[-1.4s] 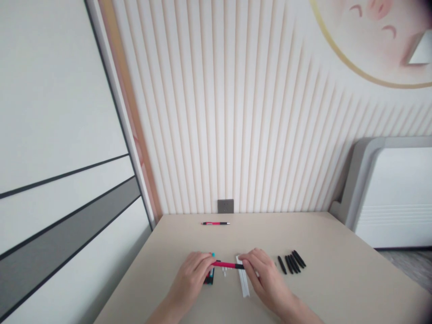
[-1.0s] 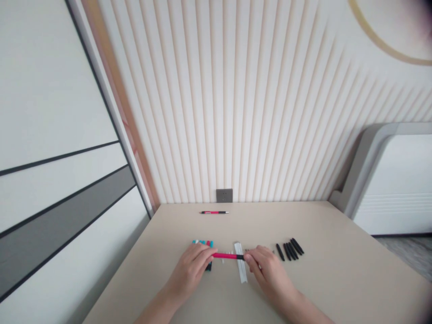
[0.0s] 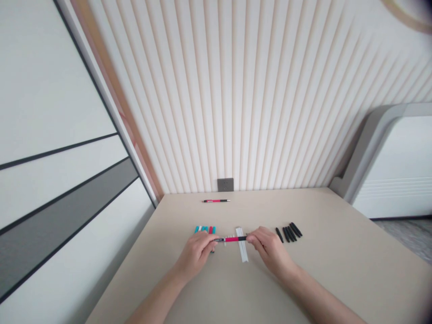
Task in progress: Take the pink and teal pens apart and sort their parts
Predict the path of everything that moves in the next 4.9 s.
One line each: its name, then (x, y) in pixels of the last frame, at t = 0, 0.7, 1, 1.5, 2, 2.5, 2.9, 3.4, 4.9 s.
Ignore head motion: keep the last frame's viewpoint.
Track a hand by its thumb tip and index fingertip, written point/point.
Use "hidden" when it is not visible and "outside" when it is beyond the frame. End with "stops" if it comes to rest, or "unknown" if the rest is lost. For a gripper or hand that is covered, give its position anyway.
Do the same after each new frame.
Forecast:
black pen grip: (242, 238) (241, 235) (241, 235) stops
silver pen tip: hidden (249, 235) (250, 233) (250, 232) (251, 231) (262, 216) (272, 220) (269, 229) (268, 230)
left hand: (215, 242)/(219, 242) (212, 239)/(217, 237) (212, 239)/(218, 237) (213, 239)/(216, 233) stops
right hand: (249, 237)/(249, 247) (248, 236)/(245, 236) (248, 234)/(245, 237) (250, 231)/(245, 232) (250, 233)/(247, 232) (265, 219)/(260, 219) (274, 221)/(271, 221) (272, 228)/(268, 229) (272, 230)/(266, 229)

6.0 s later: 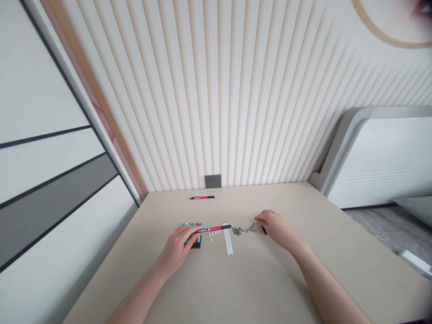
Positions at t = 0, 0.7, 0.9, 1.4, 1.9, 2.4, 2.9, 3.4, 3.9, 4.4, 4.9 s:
pink pen barrel: (210, 229) (210, 229) (211, 231) (214, 236) (213, 235) (213, 236) (214, 237) (215, 238) (215, 239) (215, 238) (209, 231)
black pen grip: (226, 228) (226, 227) (228, 229) (229, 236) (231, 234) (229, 235) (232, 237) (233, 238) (235, 239) (239, 240) (241, 234)
left hand: (198, 235)/(203, 229) (198, 235)/(203, 230) (200, 236)/(204, 231) (199, 239)/(206, 234) (200, 237)/(204, 236) (199, 237)/(205, 234) (200, 239)/(205, 235) (200, 239)/(206, 236) (200, 240)/(206, 236) (201, 240)/(206, 237) (197, 234)/(202, 231)
right hand: (260, 220)/(255, 222) (260, 222)/(254, 218) (251, 215)/(247, 218) (234, 232)/(236, 246) (233, 237)/(231, 235) (233, 238)/(229, 235) (232, 240)/(228, 236) (232, 241)/(228, 239) (230, 241)/(226, 238) (230, 241)/(226, 239) (236, 233)/(230, 234)

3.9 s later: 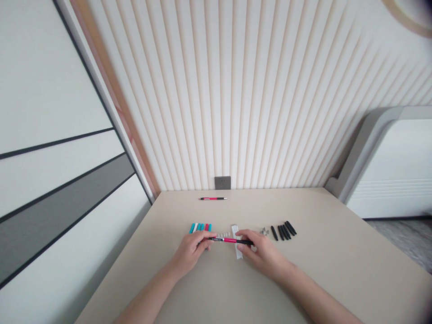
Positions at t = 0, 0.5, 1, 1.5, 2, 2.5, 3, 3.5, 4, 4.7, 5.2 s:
pink pen barrel: (225, 240) (225, 239) (219, 232) (220, 234) (224, 241) (225, 246) (223, 251) (201, 224) (178, 239) stops
black pen grip: (246, 242) (249, 244) (252, 238) (254, 238) (248, 247) (247, 250) (244, 257) hidden hidden hidden hidden
white ink refill: hidden hidden (237, 232) (244, 226) (240, 232) (236, 238) (232, 244) (235, 247) (238, 254) stops
left hand: (210, 240)/(216, 237) (211, 240)/(216, 238) (207, 234)/(212, 232) (209, 237)/(213, 234) (211, 242)/(216, 239) (215, 249)/(216, 247) (213, 249)/(214, 247) (190, 231)/(193, 226) (174, 250)/(176, 245) (178, 250)/(183, 244) (173, 246)/(178, 239)
right hand: (240, 244)/(236, 241) (240, 244)/(236, 241) (246, 236)/(240, 237) (248, 233)/(240, 225) (238, 245)/(231, 243) (236, 251)/(233, 255) (234, 258)/(231, 264) (238, 250)/(233, 253) (239, 256)/(233, 256) (238, 258)/(232, 260) (238, 258)/(232, 259)

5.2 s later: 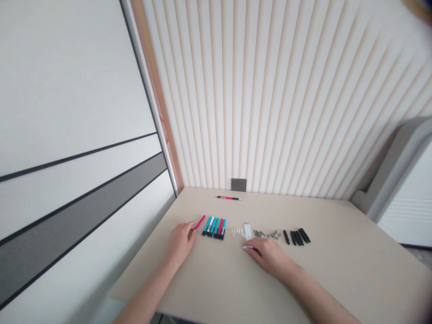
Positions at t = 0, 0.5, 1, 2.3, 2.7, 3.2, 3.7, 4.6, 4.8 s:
white ink refill: (248, 248) (248, 247) (247, 247) (246, 237) (244, 240) stops
left hand: (193, 230)/(198, 225) (196, 228)/(200, 226) (198, 229)/(201, 228) (242, 238)/(247, 240) (242, 240)/(243, 243) (232, 228)/(234, 230) (236, 230)/(238, 232) (236, 233)/(239, 232) (236, 233)/(240, 230)

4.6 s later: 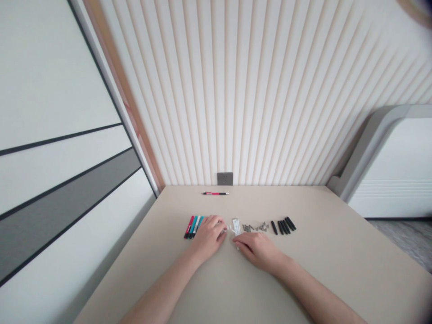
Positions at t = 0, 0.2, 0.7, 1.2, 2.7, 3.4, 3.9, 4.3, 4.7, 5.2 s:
white ink refill: (234, 240) (234, 241) hidden hidden (234, 235) (233, 229) (232, 227) (231, 226) (234, 228) (235, 234)
left hand: (224, 232)/(227, 232) (224, 233)/(228, 229) (226, 235)/(237, 231) (228, 234)/(232, 232) (231, 248)/(234, 250) (235, 250)/(237, 253) (240, 248)/(242, 246) stops
right hand: (239, 243)/(234, 245) (240, 244)/(234, 245) (244, 245)/(230, 234) (241, 244)/(229, 233) (244, 235)/(239, 237) (242, 241)/(242, 244) (245, 237)/(246, 243) (247, 237)/(248, 244) (246, 239)/(249, 246) (245, 223)/(241, 230)

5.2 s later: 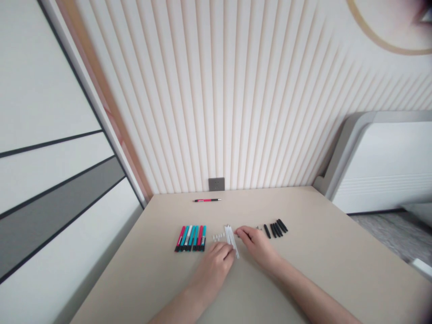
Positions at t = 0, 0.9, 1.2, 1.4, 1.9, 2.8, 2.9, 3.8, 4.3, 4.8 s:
black pen grip: hidden (228, 236) (225, 237) (225, 236) (222, 233) (224, 236) (224, 236) (246, 221) (291, 218) (286, 224)
left hand: (233, 258)/(239, 256) (226, 242)/(229, 239) (220, 240)/(223, 237) (219, 240)/(223, 237) (217, 237)/(219, 234) (219, 240)/(222, 238) (220, 240)/(222, 237) (221, 248)/(227, 247) (230, 262)/(237, 263) (208, 226)/(213, 225)
right hand: (238, 230)/(235, 238) (236, 229)/(227, 225) (231, 232)/(228, 237) (231, 233)/(229, 235) (245, 225)/(240, 223) (236, 235)/(238, 238) (236, 234)/(238, 239) (246, 227)/(243, 227) (294, 219)/(291, 217) (289, 223)/(286, 224)

